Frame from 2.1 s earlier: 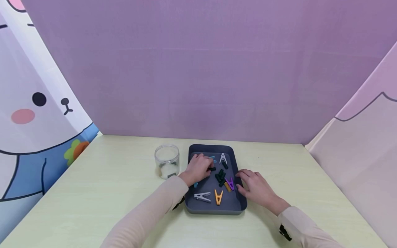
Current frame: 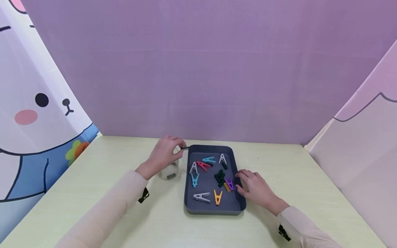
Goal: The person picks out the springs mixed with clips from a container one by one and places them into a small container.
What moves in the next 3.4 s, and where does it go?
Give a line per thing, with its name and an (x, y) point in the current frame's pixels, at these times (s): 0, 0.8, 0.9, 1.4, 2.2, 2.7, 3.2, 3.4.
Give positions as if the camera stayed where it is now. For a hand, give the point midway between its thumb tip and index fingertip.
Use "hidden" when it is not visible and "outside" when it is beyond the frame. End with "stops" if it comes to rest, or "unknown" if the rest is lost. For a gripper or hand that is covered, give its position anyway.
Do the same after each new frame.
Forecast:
dark green spring: (184, 148) (169, 150) (169, 151) (165, 150) hidden hidden hidden hidden
left hand: (182, 149) (166, 151) (166, 152) (166, 151) (170, 150) (185, 155) (200, 169) unknown

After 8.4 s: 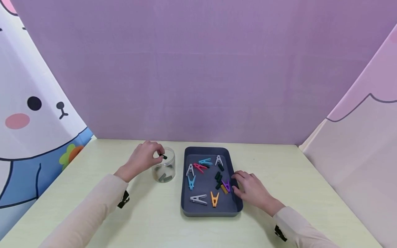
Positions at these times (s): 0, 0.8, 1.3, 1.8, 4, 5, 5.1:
left hand: (161, 156) (161, 156) (164, 153) (182, 160) (219, 187) (217, 184) (216, 184)

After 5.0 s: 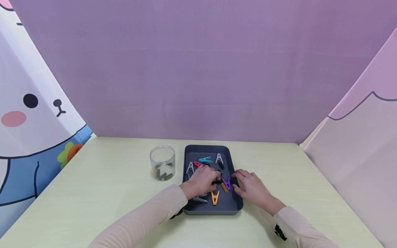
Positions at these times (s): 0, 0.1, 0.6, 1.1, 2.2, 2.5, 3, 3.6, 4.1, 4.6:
dark green spring: (218, 182) (217, 182) (214, 180) (208, 173) (177, 149) (169, 148) (159, 151) hidden hidden hidden
left hand: (217, 183) (216, 183) (212, 181) (206, 174) (174, 150) (166, 149) (160, 152) (160, 153) (162, 151) (177, 153)

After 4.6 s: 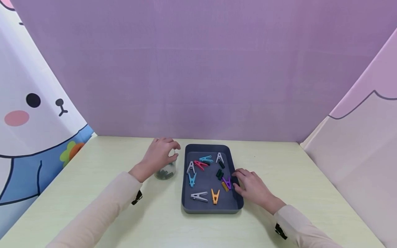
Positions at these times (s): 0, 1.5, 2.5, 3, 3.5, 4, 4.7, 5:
yellow spring: (225, 186) (225, 186) (225, 186) (225, 187) (223, 187) (217, 180) (204, 166) (194, 160)
left hand: (177, 152) (219, 184) (224, 187) (223, 188) (222, 187) (214, 181) (201, 169) (191, 162)

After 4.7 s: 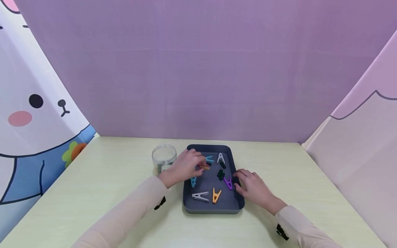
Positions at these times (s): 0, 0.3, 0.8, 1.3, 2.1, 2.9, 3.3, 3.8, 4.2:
yellow spring: (205, 167) (195, 160) (178, 151) (167, 149) (164, 153) hidden hidden hidden hidden
left hand: (202, 169) (193, 162) (175, 152) (163, 151) (160, 152) (161, 150) (168, 149) (181, 154) unknown

